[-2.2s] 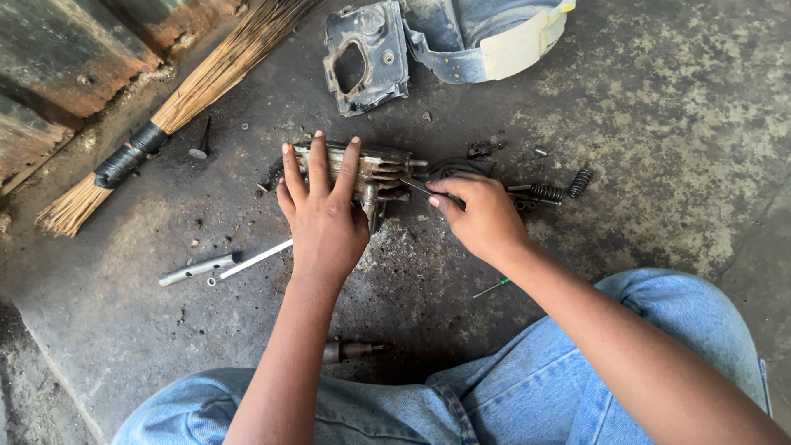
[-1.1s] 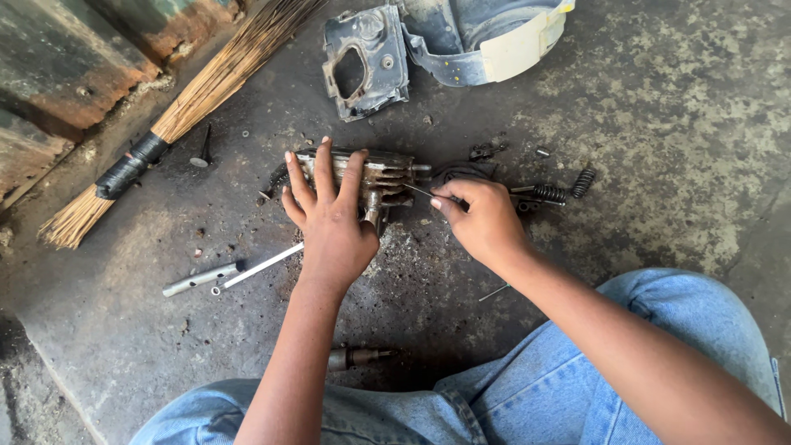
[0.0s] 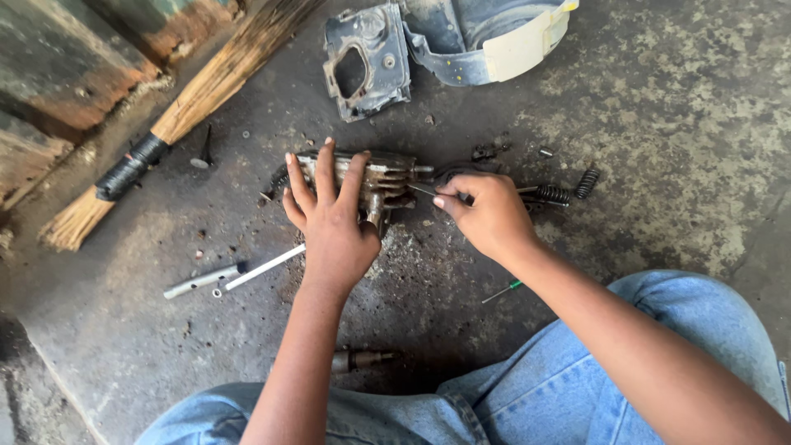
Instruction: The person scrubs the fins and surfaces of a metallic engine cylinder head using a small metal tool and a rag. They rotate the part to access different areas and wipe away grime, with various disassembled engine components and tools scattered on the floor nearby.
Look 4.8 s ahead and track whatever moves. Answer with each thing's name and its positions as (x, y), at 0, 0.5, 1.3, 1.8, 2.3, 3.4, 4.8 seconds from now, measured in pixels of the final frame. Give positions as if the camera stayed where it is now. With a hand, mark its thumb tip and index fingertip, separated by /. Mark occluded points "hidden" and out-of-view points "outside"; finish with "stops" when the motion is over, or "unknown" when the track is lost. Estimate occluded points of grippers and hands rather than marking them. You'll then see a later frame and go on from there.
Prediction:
flat metal scraper blade: (424, 190) (420, 192) (419, 195) (415, 200) (413, 198) (453, 219) (421, 216)
right hand: (437, 201)/(441, 194) (432, 201)/(437, 198) (429, 209)/(434, 202) (422, 216)/(425, 208) (417, 211)/(420, 207) (440, 232)/(453, 208) (413, 216)/(447, 214)

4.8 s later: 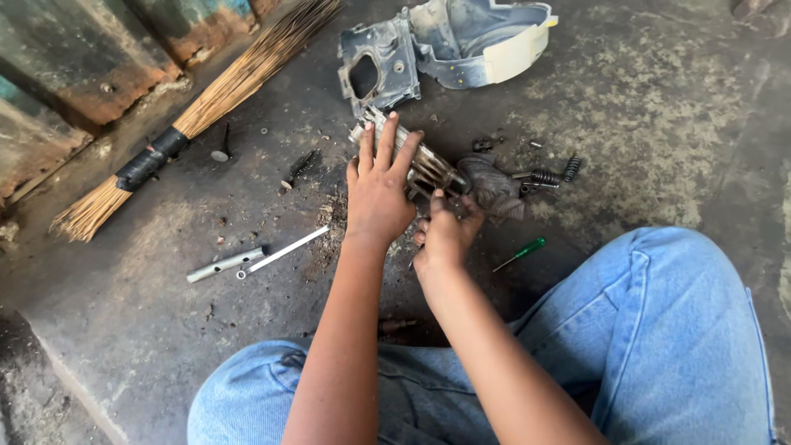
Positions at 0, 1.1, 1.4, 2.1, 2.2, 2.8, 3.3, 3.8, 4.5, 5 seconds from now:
flat metal scraper blade: (440, 194) (440, 191) (431, 191) (491, 238) (499, 244) (492, 178) (455, 190) (458, 189) (455, 186) (451, 187)
left hand: (409, 198)/(417, 133) (401, 194)/(415, 125) (409, 196)/(413, 127) (399, 191)/(411, 125) (393, 193)/(411, 127) (376, 152)/(330, 132) (423, 176)/(352, 133) (428, 172)/(361, 125) stops
right hand: (436, 192)/(460, 194) (443, 199)/(446, 182) (436, 194)/(447, 195) (510, 197)/(510, 202) (505, 187)/(504, 194) (505, 198)/(488, 193) (463, 198)/(469, 204) (463, 194)/(464, 201) (472, 205)/(467, 209) (471, 209)/(465, 211)

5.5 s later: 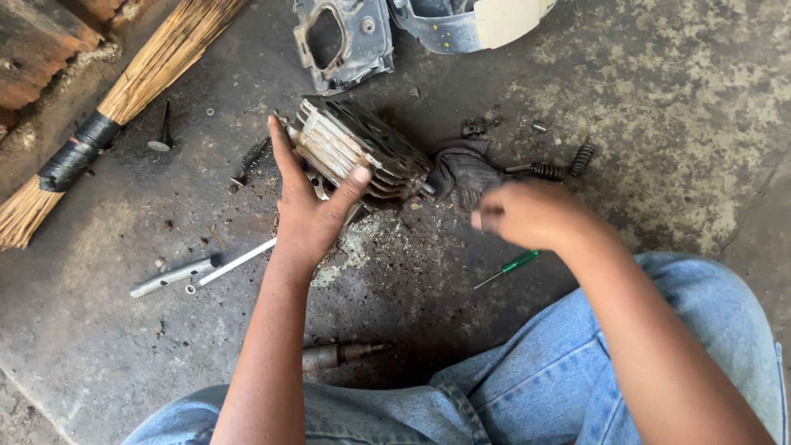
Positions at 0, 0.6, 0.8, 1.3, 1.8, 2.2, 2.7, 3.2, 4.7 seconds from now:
finned metal cylinder head: (356, 153) (366, 167) (366, 167) (375, 195) (367, 223) (374, 220) (370, 186) (372, 181) (392, 231)
flat metal scraper blade: (451, 221) (484, 267) stops
left hand: (367, 167)/(267, 119) (380, 188)/(308, 152) (384, 187)/(324, 147) (381, 269)/(336, 185) (327, 293)/(307, 206) (348, 212)/(327, 220) (367, 252)/(313, 190) (371, 247)/(318, 169) (374, 219)/(326, 182)
right hand: (475, 221)/(488, 217) (454, 154)/(439, 191) (445, 161)/(435, 201) (435, 165)/(451, 171) (414, 205)/(438, 178) (418, 200)/(445, 173) (429, 190)/(451, 150) (423, 196)/(449, 148) (435, 179)/(447, 197)

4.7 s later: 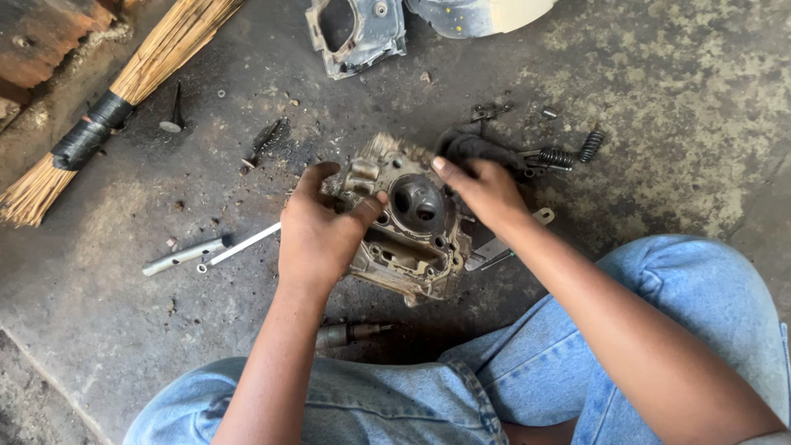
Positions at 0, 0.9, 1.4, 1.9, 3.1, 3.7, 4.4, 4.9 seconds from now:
finned metal cylinder head: (399, 216) (374, 194) (374, 193) (373, 191) (378, 194) (373, 190) stops
small green-handled screwdriver: (499, 261) (499, 261) (499, 261) (499, 261) (499, 261) (496, 249) (468, 167) (455, 168)
left hand: (382, 201)/(335, 167) (306, 160)/(320, 157) (337, 159)/(313, 156) (339, 159)/(313, 154) (338, 166)/(313, 155) (338, 165)/(307, 152) (341, 159)/(310, 153) (339, 158)/(310, 153)
right hand: (442, 166)/(453, 185) (438, 161)/(433, 169) (438, 159)/(436, 170) (426, 175)/(434, 169) (529, 242)/(519, 237) (516, 251)/(507, 251) (454, 152)/(483, 178) (443, 153)/(474, 172)

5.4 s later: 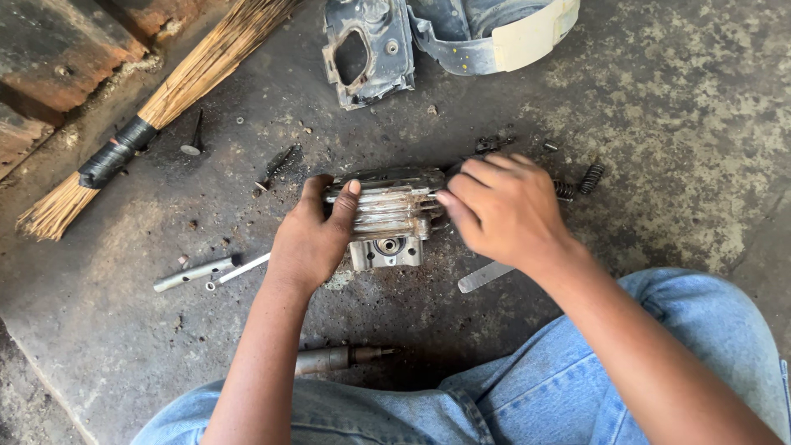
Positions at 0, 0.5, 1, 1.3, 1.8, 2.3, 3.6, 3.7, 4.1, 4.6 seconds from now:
finned metal cylinder head: (386, 215) (400, 224) (391, 222) (391, 224) (394, 227) (392, 222) (392, 230) (391, 229) (394, 230) (386, 229)
small green-handled screwdriver: (438, 198) (636, 113) (471, 208) (452, 208) (446, 214) (439, 210) (483, 212) (474, 228) (469, 228) hidden
left hand: (354, 184)/(324, 178) (366, 189)/(341, 183) (361, 182)/(340, 175) (364, 183)/(341, 175) (367, 183)/(342, 176) (362, 179)/(337, 174) (366, 182)/(341, 172) (367, 182)/(342, 172) (372, 183)/(349, 173) (372, 182)/(350, 171)
right hand: (443, 193)/(460, 196) (626, 116)/(610, 147) (452, 215)/(464, 210) (465, 215)/(474, 214) (457, 223)/(468, 224) (410, 234)/(461, 230) (478, 224)/(480, 226) (465, 237)/(471, 232) (459, 234)/(467, 232) (397, 259)/(411, 253)

